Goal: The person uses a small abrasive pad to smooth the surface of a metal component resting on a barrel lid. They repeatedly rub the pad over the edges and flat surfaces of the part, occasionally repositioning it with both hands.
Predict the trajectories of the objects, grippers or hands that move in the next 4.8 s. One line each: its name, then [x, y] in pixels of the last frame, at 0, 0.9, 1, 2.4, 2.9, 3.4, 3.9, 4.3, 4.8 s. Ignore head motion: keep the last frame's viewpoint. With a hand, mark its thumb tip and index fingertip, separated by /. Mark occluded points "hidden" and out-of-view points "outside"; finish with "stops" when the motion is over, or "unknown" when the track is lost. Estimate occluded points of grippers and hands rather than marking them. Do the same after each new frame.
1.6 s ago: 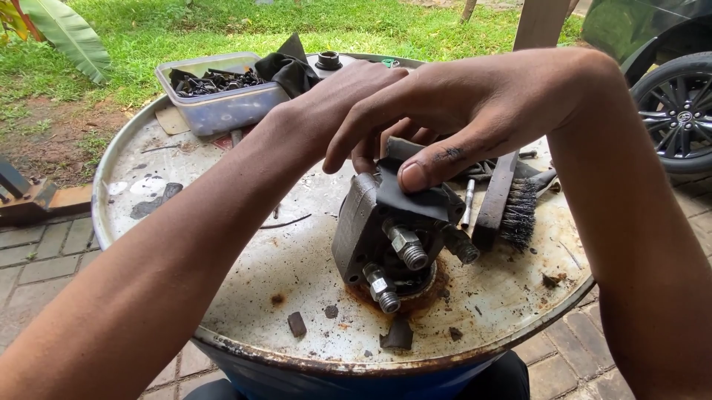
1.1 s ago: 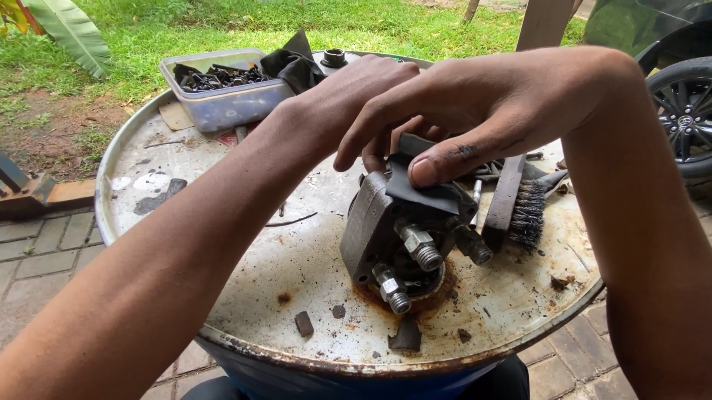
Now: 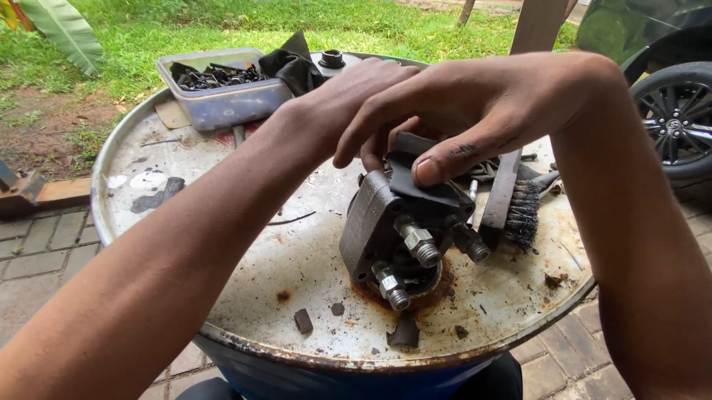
small dark gray abrasive pad: [423, 178] [429, 181] [428, 185] [429, 173] [438, 169] [444, 178] [428, 174] [425, 176] [448, 190]
left hand: [403, 137]/[389, 127] [415, 112]/[407, 117] [413, 111]/[405, 116] [460, 82]/[498, 88] [460, 88]/[491, 76] [465, 73]/[495, 72] [482, 64]/[500, 99] [490, 65]/[510, 104] [490, 63]/[497, 116]
right hand: [415, 180]/[339, 165] [436, 188]/[332, 179] [436, 192]/[330, 190] [429, 175]/[342, 187] [446, 173]/[346, 183] [459, 176]/[351, 179] [446, 176]/[354, 180] [441, 180]/[354, 180] [456, 183]/[358, 179]

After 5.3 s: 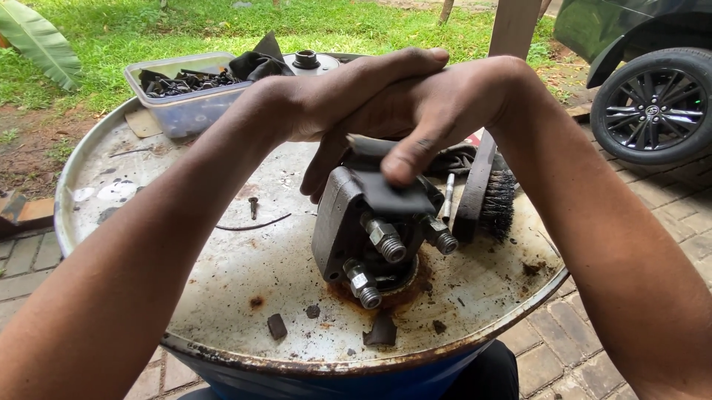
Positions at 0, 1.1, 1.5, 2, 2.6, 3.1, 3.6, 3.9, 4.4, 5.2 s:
small dark gray abrasive pad: [389, 180] [386, 178] [378, 175] [343, 159] [368, 166] [375, 171] [393, 185] [392, 184] [383, 179] [371, 172]
left hand: [439, 59]/[467, 96] [440, 56]/[457, 110] [434, 56]/[461, 97] [433, 61]/[461, 87] [437, 57]/[459, 104] [440, 58]/[467, 88] [443, 58]/[473, 92] [442, 59]/[474, 89] [442, 58]/[470, 97] [436, 61]/[463, 85]
right hand: [395, 177]/[333, 181] [392, 176]/[315, 175] [385, 174]/[318, 175] [360, 156]/[318, 168] [379, 170]/[311, 169] [382, 171]/[316, 177] [404, 185]/[316, 175] [400, 184]/[316, 178] [394, 177]/[325, 179] [382, 173]/[314, 166]

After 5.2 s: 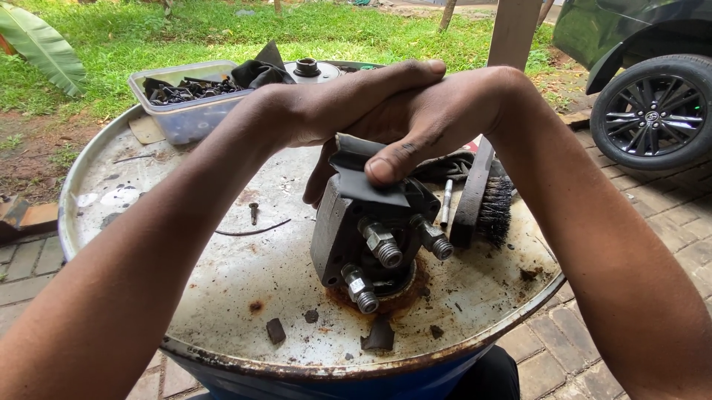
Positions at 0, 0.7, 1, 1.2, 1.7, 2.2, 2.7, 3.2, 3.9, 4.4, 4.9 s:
left hand: [433, 69]/[461, 92] [441, 67]/[464, 112] [441, 66]/[472, 95] [436, 67]/[468, 92] [437, 70]/[471, 87] [443, 69]/[473, 97] [441, 68]/[474, 82] [445, 69]/[480, 88] [448, 67]/[481, 109] [448, 67]/[482, 98] [449, 68]/[483, 99]
right hand: [380, 178]/[314, 171] [386, 181]/[312, 167] [377, 178]/[319, 187] [377, 175]/[314, 162] [368, 172]/[323, 180] [369, 176]/[316, 183] [377, 182]/[309, 180] [378, 184]/[315, 183] [376, 180]/[321, 185] stops

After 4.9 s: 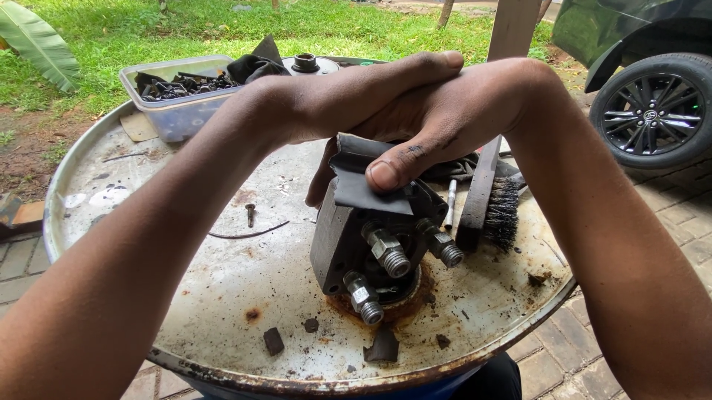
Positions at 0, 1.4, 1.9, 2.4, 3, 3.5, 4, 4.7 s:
small dark gray abrasive pad: [369, 179] [372, 179] [373, 180] [381, 179] [394, 181] [388, 171] [405, 183] [391, 176]
left hand: [455, 61]/[489, 95] [454, 59]/[491, 84] [454, 60]/[490, 84] [454, 60]/[487, 77] [459, 51]/[478, 109] [452, 52]/[475, 92] [463, 47]/[471, 96] [468, 42]/[473, 101]
right hand: [380, 181]/[321, 185] [379, 180]/[328, 187] [381, 180]/[329, 184] [383, 184]/[316, 183] [409, 185]/[321, 171] [398, 179]/[319, 172] [423, 184]/[331, 157] [402, 175]/[327, 145]

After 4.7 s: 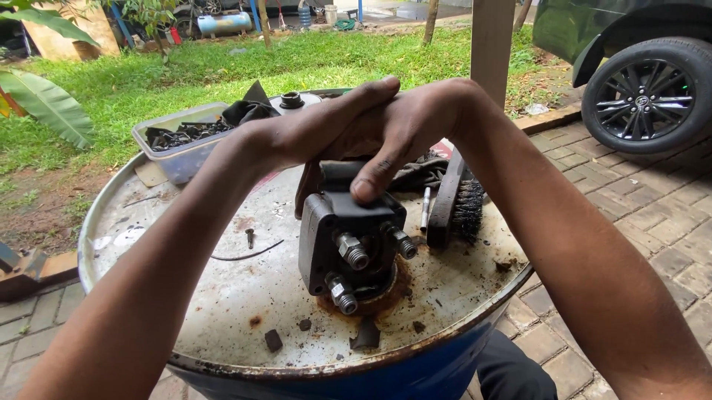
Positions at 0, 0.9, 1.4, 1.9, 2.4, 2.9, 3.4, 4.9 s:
small dark gray abrasive pad: [356, 192] [336, 181] [335, 182] [332, 175] [302, 82] [311, 141] [333, 158] [345, 190]
left hand: [393, 83]/[421, 122] [394, 83]/[417, 99] [396, 77]/[420, 101] [376, 60]/[393, 100] [386, 147]/[361, 181] [389, 126]/[383, 133] [345, 133]/[342, 136] [330, 177]/[330, 171]
right hand: [358, 190]/[304, 172] [343, 178]/[321, 186] [344, 181]/[312, 172] [311, 190]/[290, 193] [298, 90]/[285, 107] [309, 154]/[318, 158] [340, 166]/[325, 169] [348, 200]/[295, 199]

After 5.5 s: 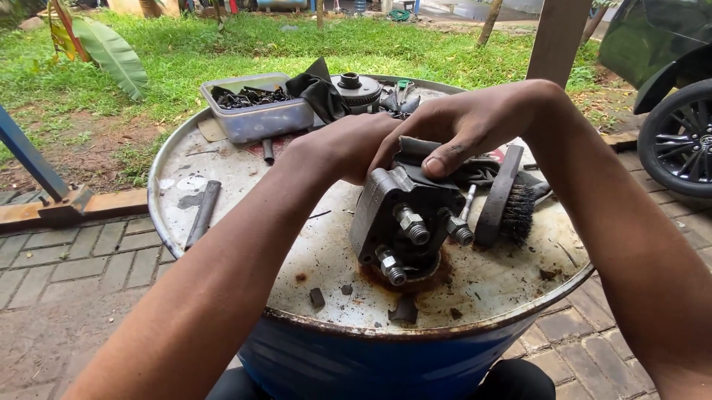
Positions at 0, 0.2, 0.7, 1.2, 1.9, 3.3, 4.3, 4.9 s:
left hand: [390, 172]/[395, 161] [384, 176]/[389, 162] [378, 172]/[387, 156] [377, 164]/[375, 166] [379, 170]/[383, 169] [379, 168]/[381, 169] [374, 181]/[387, 169] [384, 177]/[388, 174]
right hand: [427, 177]/[371, 174] [413, 175]/[362, 183] [416, 175]/[364, 177] [421, 182]/[350, 174] [426, 179]/[359, 185] [426, 181]/[359, 179] [415, 172]/[359, 176] [418, 171]/[364, 175]

